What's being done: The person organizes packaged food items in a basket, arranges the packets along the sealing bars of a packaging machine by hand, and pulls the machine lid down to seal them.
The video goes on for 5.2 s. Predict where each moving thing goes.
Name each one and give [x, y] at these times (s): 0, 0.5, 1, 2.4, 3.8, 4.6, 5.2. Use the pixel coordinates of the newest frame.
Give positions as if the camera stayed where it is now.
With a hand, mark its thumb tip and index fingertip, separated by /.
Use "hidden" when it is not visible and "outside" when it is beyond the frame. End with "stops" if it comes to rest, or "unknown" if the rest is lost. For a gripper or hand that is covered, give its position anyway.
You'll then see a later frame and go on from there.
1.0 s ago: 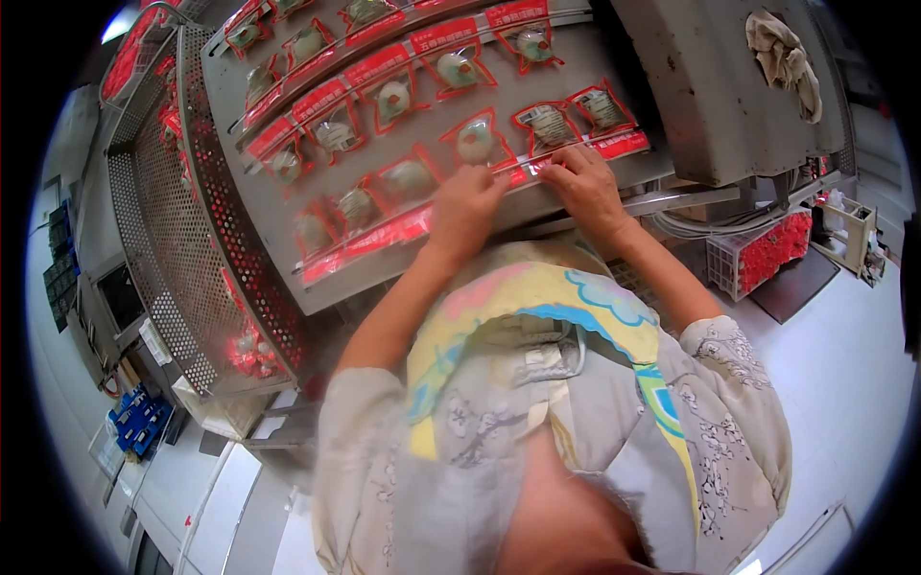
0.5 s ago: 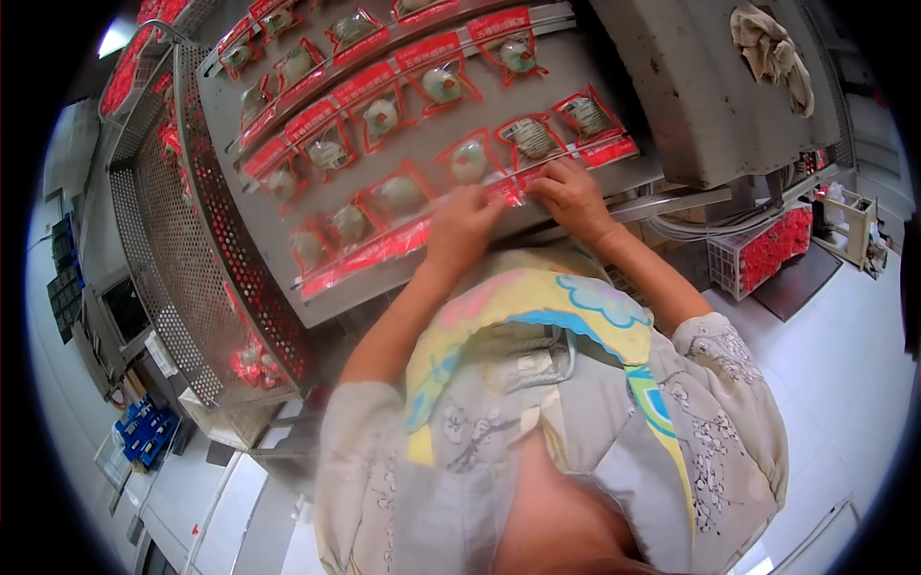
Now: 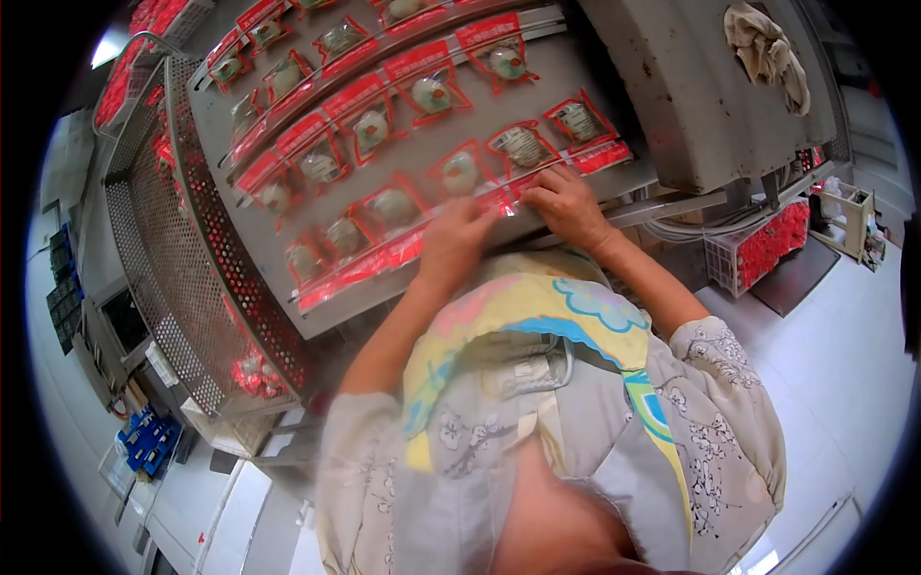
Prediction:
stainless steel vacuum sealer lid with handle: [721, 65] [721, 65] [721, 65] [721, 65] [721, 65] [721, 65] [800, 53]
left hand: [477, 227]/[497, 211] [536, 227]/[540, 186] [529, 201]/[548, 185] [477, 249]/[465, 231] [389, 290]/[367, 284] [814, 239]/[836, 202] [798, 205]/[802, 184]
right hand: [533, 206]/[532, 199] [592, 168]/[591, 160] [609, 171]/[607, 160] [553, 204]/[560, 192] [552, 281]/[547, 261] [828, 187]/[840, 164] [827, 152]/[825, 153]

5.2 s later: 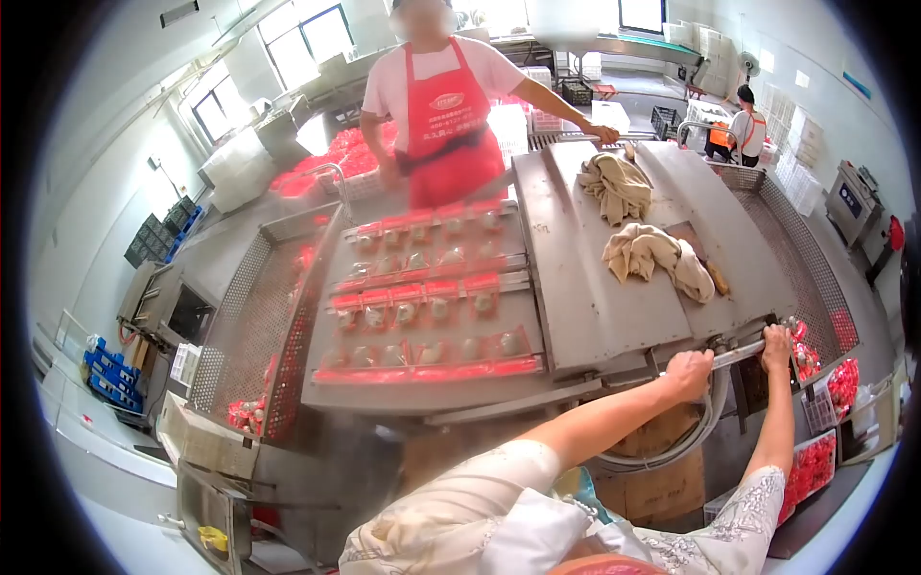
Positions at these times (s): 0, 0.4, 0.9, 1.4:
stainless steel vacuum sealer lid with handle: [648, 244] [647, 234] [439, 249] [412, 285]
left hand: [703, 388]/[702, 364] [710, 415]/[700, 382] [463, 425]/[434, 413] [365, 406]/[361, 420]
right hand: [767, 334]/[767, 338] [777, 347]/[780, 339] [622, 396]/[624, 383] [463, 432]/[481, 424]

